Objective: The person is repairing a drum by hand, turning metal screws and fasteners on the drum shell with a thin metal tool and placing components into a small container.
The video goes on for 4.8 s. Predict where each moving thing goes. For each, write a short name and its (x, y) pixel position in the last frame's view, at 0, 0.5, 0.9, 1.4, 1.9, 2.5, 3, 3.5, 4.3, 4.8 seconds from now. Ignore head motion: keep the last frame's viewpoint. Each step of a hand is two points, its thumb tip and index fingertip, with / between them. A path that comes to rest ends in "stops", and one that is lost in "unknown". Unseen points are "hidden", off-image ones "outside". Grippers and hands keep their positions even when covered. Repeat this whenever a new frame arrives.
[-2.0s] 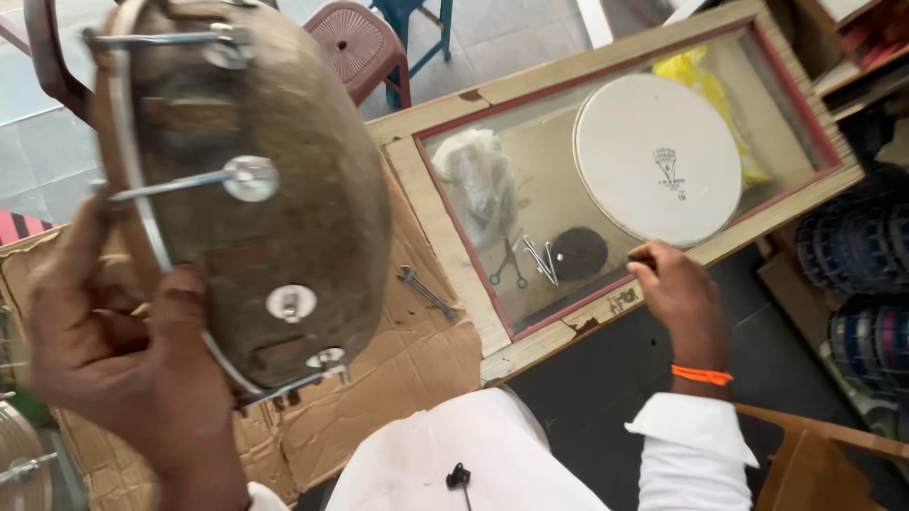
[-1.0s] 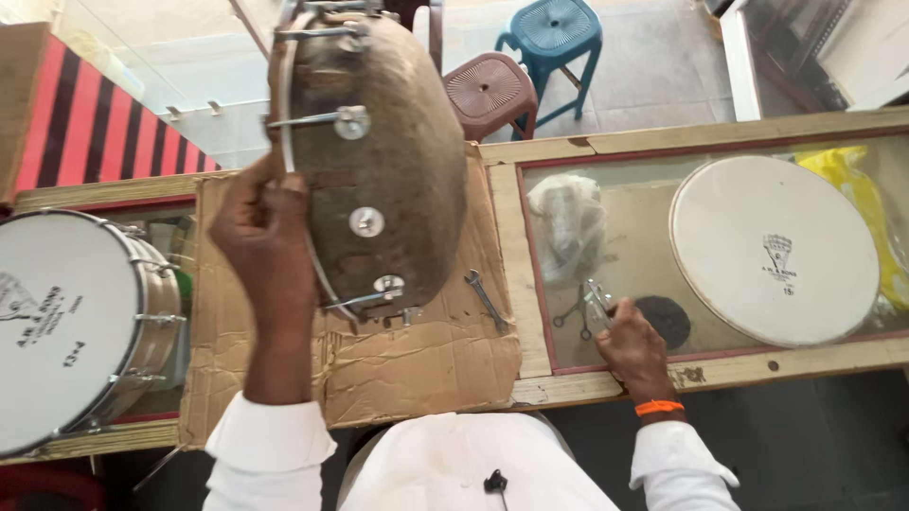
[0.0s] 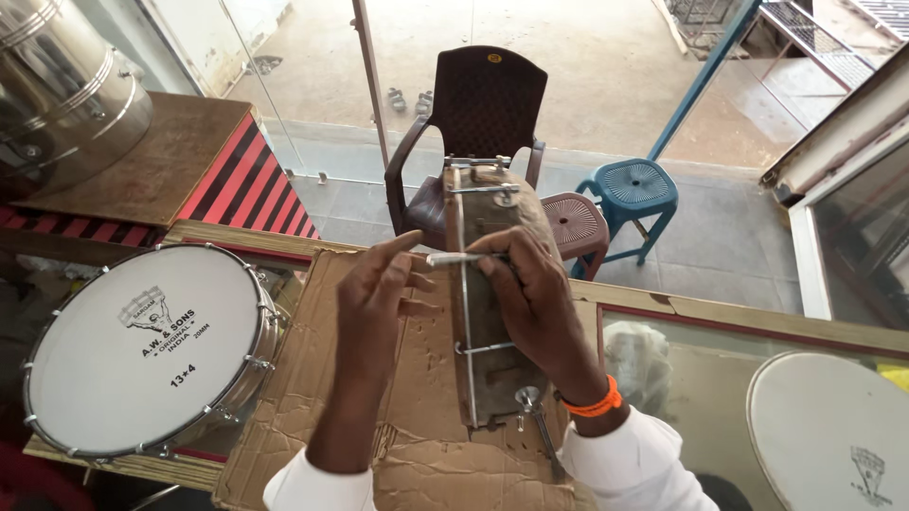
bowl-shaped metal drum: (500, 291) (505, 288) (495, 285) (465, 293) (473, 292) (481, 292) stops
silver hooked tension rod: (457, 258) (450, 298) (445, 303) (395, 286) (427, 285) (465, 275) (474, 272) stops
left hand: (402, 258)/(420, 241) (430, 324)/(433, 296) (409, 331)/(408, 308) (361, 308)/(357, 290) (392, 303)/(389, 283) (427, 285)/(424, 269) (439, 285)/(437, 269) (438, 285)/(436, 270) (440, 282)/(438, 253) (448, 291)/(446, 271)
right hand: (487, 260)/(476, 254) (474, 286)/(465, 283) (462, 298)/(458, 260) (484, 276)/(469, 235) (512, 270)/(485, 232) (555, 269)/(513, 223) (560, 269)/(516, 225) (555, 272)/(511, 226) (558, 282)/(512, 228) (559, 283)/(511, 232)

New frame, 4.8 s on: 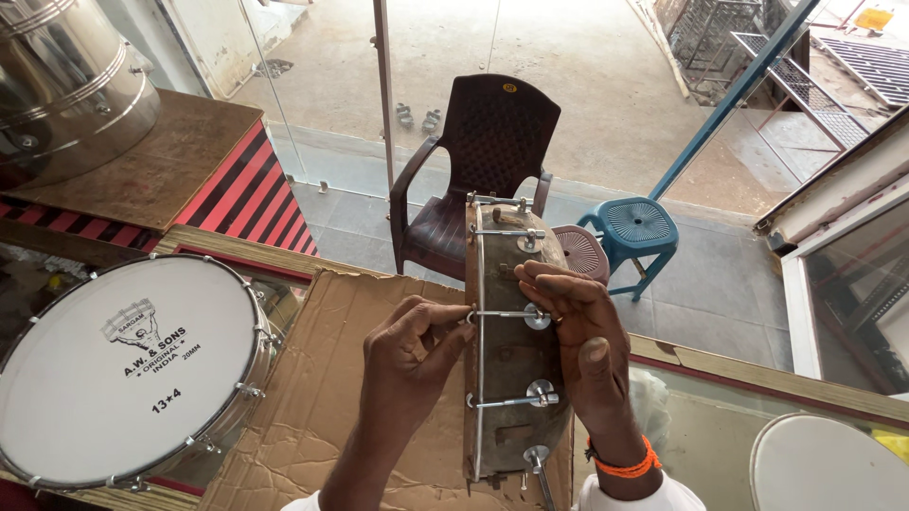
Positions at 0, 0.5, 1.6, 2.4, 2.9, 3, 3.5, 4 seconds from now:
bowl-shaped metal drum: (514, 339) (516, 339) (489, 283) (479, 302) (490, 320) (490, 317) (474, 322) (475, 318)
silver hooked tension rod: (503, 314) (505, 315) (449, 269) (437, 281) (458, 287) (457, 286) (447, 292) (449, 293)
small silver nut: hidden hidden hidden hidden (684, 426) (655, 390) (515, 291) (501, 292)
left hand: (468, 329)/(468, 306) (474, 309)/(471, 316) (445, 333)/(435, 320) (423, 348)/(398, 298) (442, 345)/(411, 281) (442, 345)/(410, 278) (432, 351)/(401, 285) (436, 349)/(405, 286)
right hand: (604, 345)/(545, 276) (608, 348)/(550, 275) (792, 487)/(800, 479) outside (683, 435)/(681, 416) (658, 401)/(655, 381) (520, 300)/(517, 282) (508, 296)/(507, 282)

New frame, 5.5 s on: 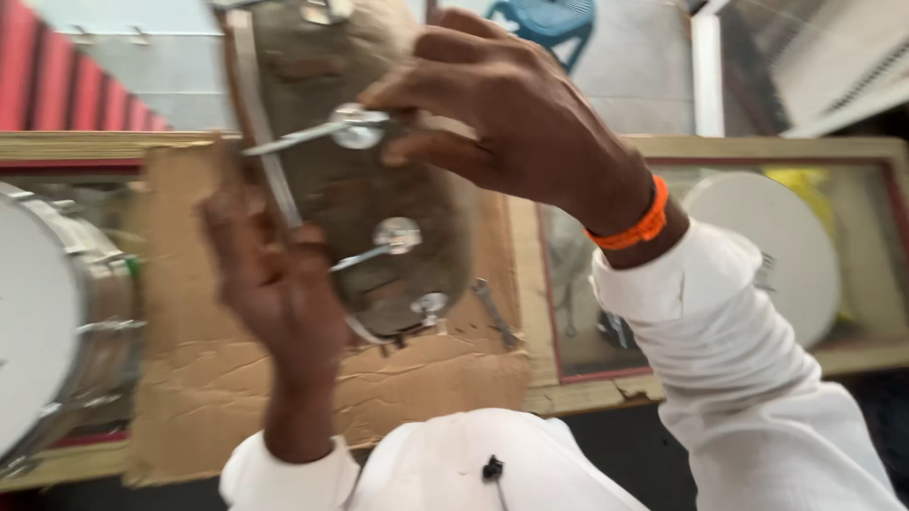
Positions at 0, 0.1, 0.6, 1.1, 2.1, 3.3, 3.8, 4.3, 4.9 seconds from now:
bowl-shaped metal drum: (348, 163) (340, 162) (338, 175) (350, 164) (357, 159) (359, 180) (364, 182) (379, 192) (412, 217)
silver hooked tension rod: (295, 138) (277, 144) (279, 148) (297, 144) (302, 140) (287, 153) (297, 156) (331, 167) (394, 254)
small silver nut: (375, 116) (362, 121) (361, 118) (367, 124) (372, 121) (360, 129) (366, 136) (389, 151) (446, 248)
left hand: (301, 220)/(221, 154) (299, 222)/(223, 157) (283, 236)/(215, 179) (305, 235)/(225, 164) (309, 229)/(233, 158) (299, 243)/(223, 166) (306, 244)/(231, 164) (336, 252)/(264, 175) (367, 319)/(328, 243)
right hand: (390, 137)/(394, 99) (386, 140)/(377, 101) (372, 131)/(368, 101) (372, 122)/(377, 105) (366, 121)/(382, 105) (361, 119)/(370, 103) (368, 142)/(364, 117) (397, 160)/(398, 143) (450, 262)/(453, 238)

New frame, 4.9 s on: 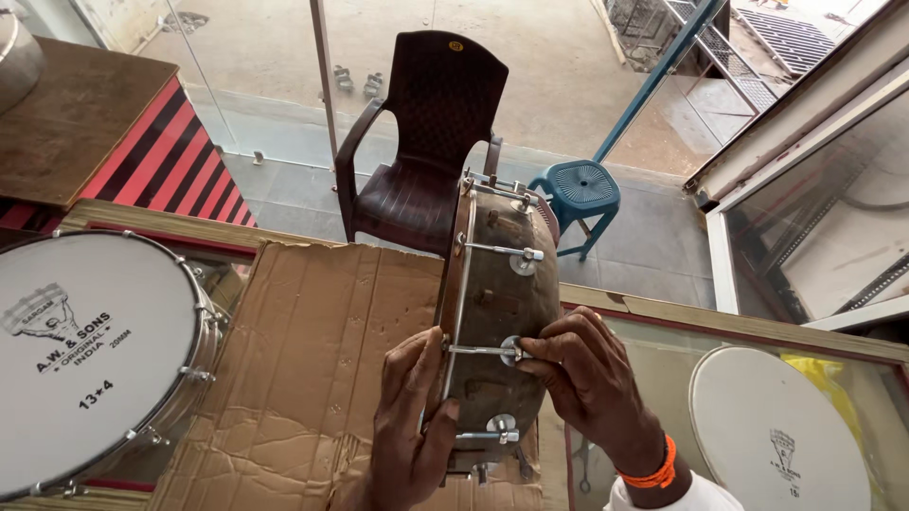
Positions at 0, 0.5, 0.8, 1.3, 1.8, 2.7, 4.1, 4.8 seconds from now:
bowl-shaped metal drum: (497, 324) (498, 330) (495, 327) (490, 323) (493, 318) (503, 348) (484, 314) (493, 339)
silver hooked tension rod: (479, 349) (477, 349) (476, 344) (472, 325) (477, 314) (484, 255) (446, 303) (462, 300)
silver hooked tension rod: hidden hidden hidden hidden hidden hidden (644, 464) (558, 403)
small silver nut: (518, 351) (517, 351) (519, 346) (511, 327) (520, 316) (522, 257) (491, 299) (514, 303)
left hand: (448, 398)/(433, 332) (449, 398)/(434, 332) (451, 395)/(435, 328) (448, 384)/(428, 311) (456, 374)/(429, 305) (470, 313)/(436, 247) (455, 382)/(407, 316) (451, 369)/(413, 317)
right hand: (519, 362)/(526, 343) (520, 369)/(524, 344) (523, 357)/(532, 341) (521, 341)/(519, 318) (523, 328)/(522, 309) (530, 262)/(533, 254) (654, 497)/(665, 488) (579, 409)/(581, 400)

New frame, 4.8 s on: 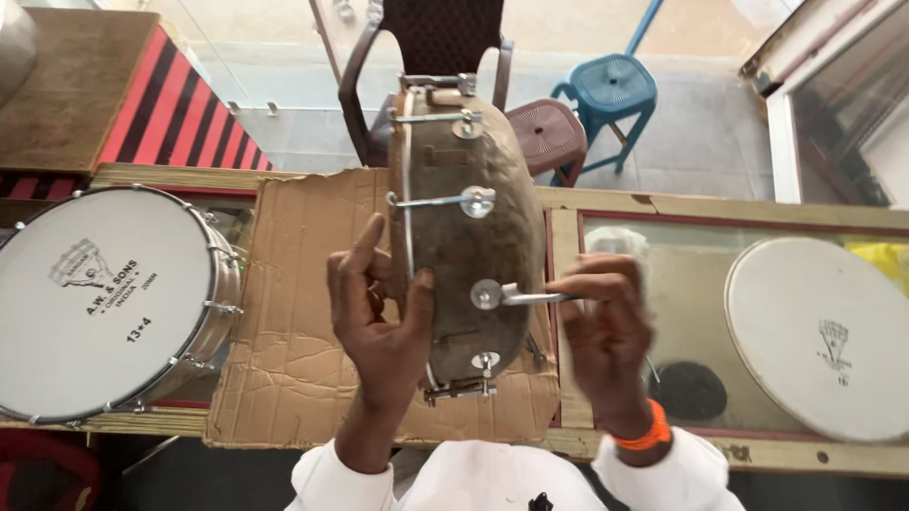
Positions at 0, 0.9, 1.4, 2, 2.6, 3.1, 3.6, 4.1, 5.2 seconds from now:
bowl-shaped metal drum: (466, 238) (479, 224) (491, 216) (483, 217) (456, 219) (446, 225) (452, 228) (450, 228) (396, 187)
silver hooked tension rod: (430, 202) (486, 151) (513, 127) (491, 133) (445, 143) (427, 150) (427, 154) (420, 163) hidden
silver hooked tension rod: (537, 298) (440, 268) (383, 236) (399, 235) (431, 245) (420, 252) (428, 254) (437, 265) (310, 203)
small silver nut: (484, 200) (531, 160) (555, 136) (534, 142) (491, 148) (476, 154) (476, 153) (470, 155) (360, 93)
left hand: (426, 271)/(380, 222) (399, 296)/(393, 276) (338, 258)/(335, 236) (352, 248)/(349, 224) (381, 245)/(382, 223) (373, 255)/(376, 230) (385, 260)/(384, 245) (423, 297)/(390, 253) (337, 262)/(296, 232)
right hand: (558, 303)/(561, 294) (475, 265)/(472, 242) (522, 230)/(533, 182) (509, 238)/(510, 194) (455, 269)/(463, 224) (444, 277)/(452, 234) (451, 279)/(460, 229) (464, 286)/(463, 229) (705, 393)/(710, 385)

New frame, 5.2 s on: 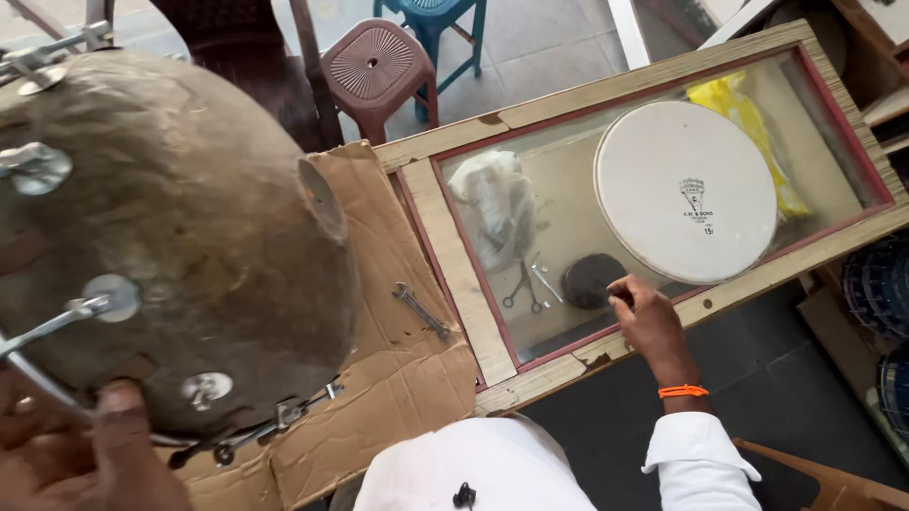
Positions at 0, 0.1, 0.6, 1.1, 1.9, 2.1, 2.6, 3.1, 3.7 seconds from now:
bowl-shaped metal drum: (170, 248) (175, 263) (198, 292) (206, 306) (194, 298) (198, 298) (210, 298) (225, 301) (233, 298)
silver hooked tension rod: hidden hidden (23, 209) (44, 224) (78, 227) (86, 223) (111, 215) (130, 215) (146, 208)
silver hooked tension rod: (40, 331) (30, 325) (97, 331) (126, 335) (163, 345) (169, 343) (183, 339) (196, 333) (207, 327)
small silver nut: (28, 155) (39, 160) (91, 183) (110, 192) (145, 197) (153, 195) (177, 193) (197, 193) (210, 190)
small silver nut: hidden hidden hidden (492, 241) (209, 321) (211, 321) (226, 321) stops
left hand: (123, 385)/(46, 371) (113, 384)/(85, 378) (133, 383)/(16, 368) (169, 385)/(50, 365) (206, 395)/(90, 369) (213, 391)/(91, 365) (223, 388)/(99, 358) (235, 386)/(112, 350) (245, 378)/(131, 338)
right hand: (610, 295)/(611, 284) (599, 301)/(601, 291) (552, 290)/(540, 282) (499, 240)/(488, 232) (232, 325)/(205, 312) (234, 324)/(206, 311) (241, 331)/(223, 308) (256, 333)/(230, 307) (254, 335)/(226, 303)

